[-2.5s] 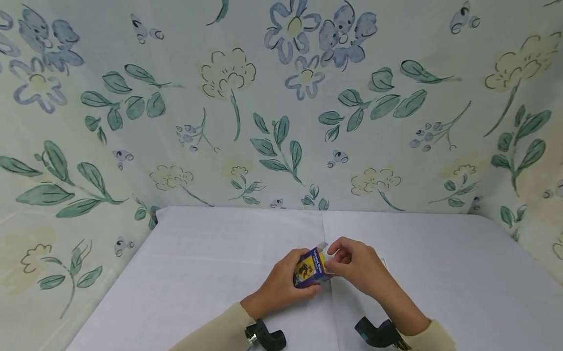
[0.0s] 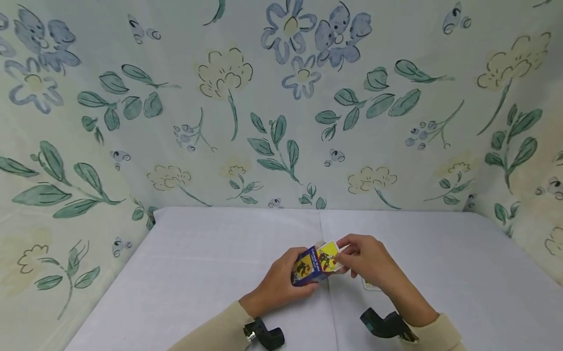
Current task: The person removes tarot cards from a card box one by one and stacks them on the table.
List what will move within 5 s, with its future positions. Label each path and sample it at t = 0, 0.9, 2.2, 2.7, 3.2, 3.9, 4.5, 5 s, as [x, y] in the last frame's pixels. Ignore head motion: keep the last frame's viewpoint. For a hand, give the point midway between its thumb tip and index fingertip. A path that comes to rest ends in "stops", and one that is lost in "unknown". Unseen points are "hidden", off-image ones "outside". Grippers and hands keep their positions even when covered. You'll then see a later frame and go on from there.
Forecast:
yellow tarot card (The Fool): [327, 257] [333, 253] [349, 244] [359, 243] [369, 248] [378, 253] [380, 256] [379, 261]
right hand: [340, 253] [351, 246] [374, 231] [379, 228] [384, 228] [390, 231] [391, 238] [390, 245]

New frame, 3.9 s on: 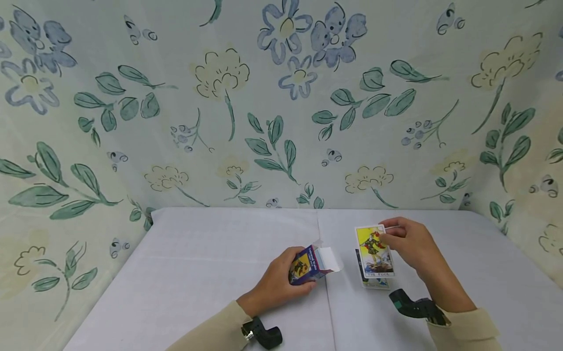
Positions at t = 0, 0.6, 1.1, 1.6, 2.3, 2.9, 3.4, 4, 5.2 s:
yellow tarot card (The Fool): [375, 252] [376, 254] [376, 259] [373, 263] stops
right hand: [386, 230] [388, 236] [387, 243] [385, 249] [386, 252] [387, 255] stops

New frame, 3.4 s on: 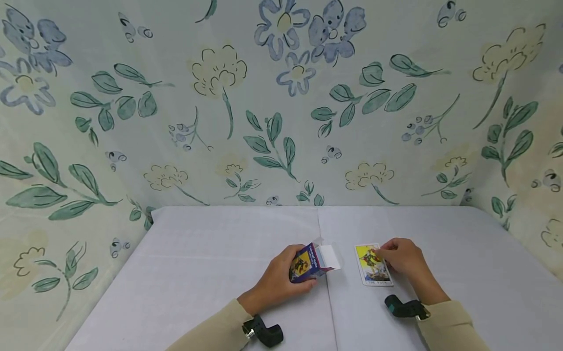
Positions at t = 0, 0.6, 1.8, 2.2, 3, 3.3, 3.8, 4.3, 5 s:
right hand: [387, 255] [387, 257] [388, 254] [380, 249] [357, 244] [349, 247] [336, 254] [333, 257] [328, 264]

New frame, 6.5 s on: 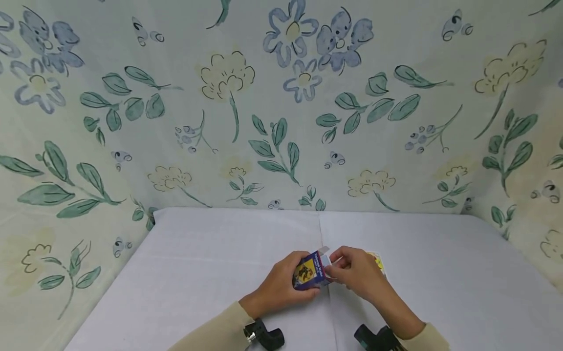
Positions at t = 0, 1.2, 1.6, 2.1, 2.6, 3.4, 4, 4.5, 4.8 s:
pale tarot card with blue-clad figure (Page of Cups): [325, 261] [330, 262] [334, 260] [337, 258] [343, 254] [355, 240] [372, 246] [369, 250] [372, 253]
right hand: [333, 267] [343, 258] [350, 252] [355, 249] [363, 244] [376, 236] [384, 232] [384, 235] [386, 237]

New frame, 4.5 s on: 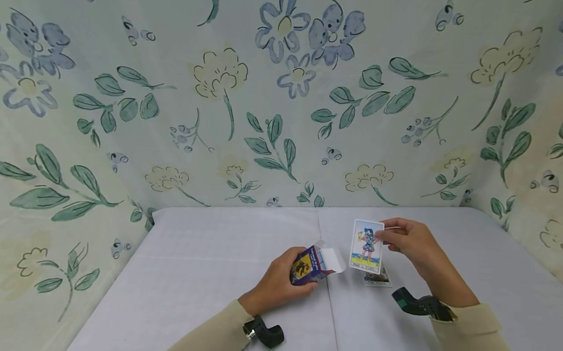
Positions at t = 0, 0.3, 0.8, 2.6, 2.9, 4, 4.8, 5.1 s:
pale tarot card with blue-clad figure (Page of Cups): [367, 246] [370, 248] [374, 254] [373, 263] [372, 262] [370, 263] [369, 265] [364, 263]
right hand: [382, 229] [384, 232] [387, 240] [387, 253] [388, 253] [388, 255] [387, 250] [375, 244]

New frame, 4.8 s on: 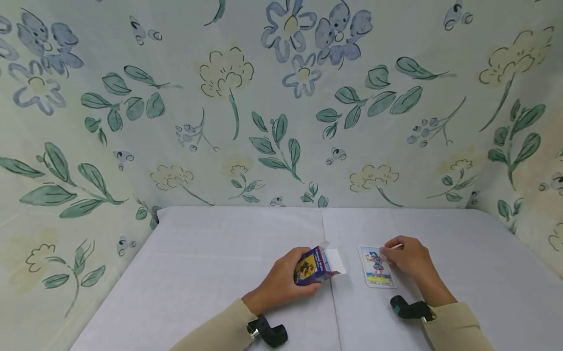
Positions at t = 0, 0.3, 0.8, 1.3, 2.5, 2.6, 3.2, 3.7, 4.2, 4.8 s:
tarot card with row of wands and orange figure: hidden hidden [323, 258] [323, 257] [323, 257] [323, 257] [326, 256] [331, 259] [335, 257] [341, 254]
right hand: [392, 251] [380, 245] [358, 245] [341, 248] [334, 262] [334, 262] [335, 258] [342, 252] [351, 248] [360, 241]

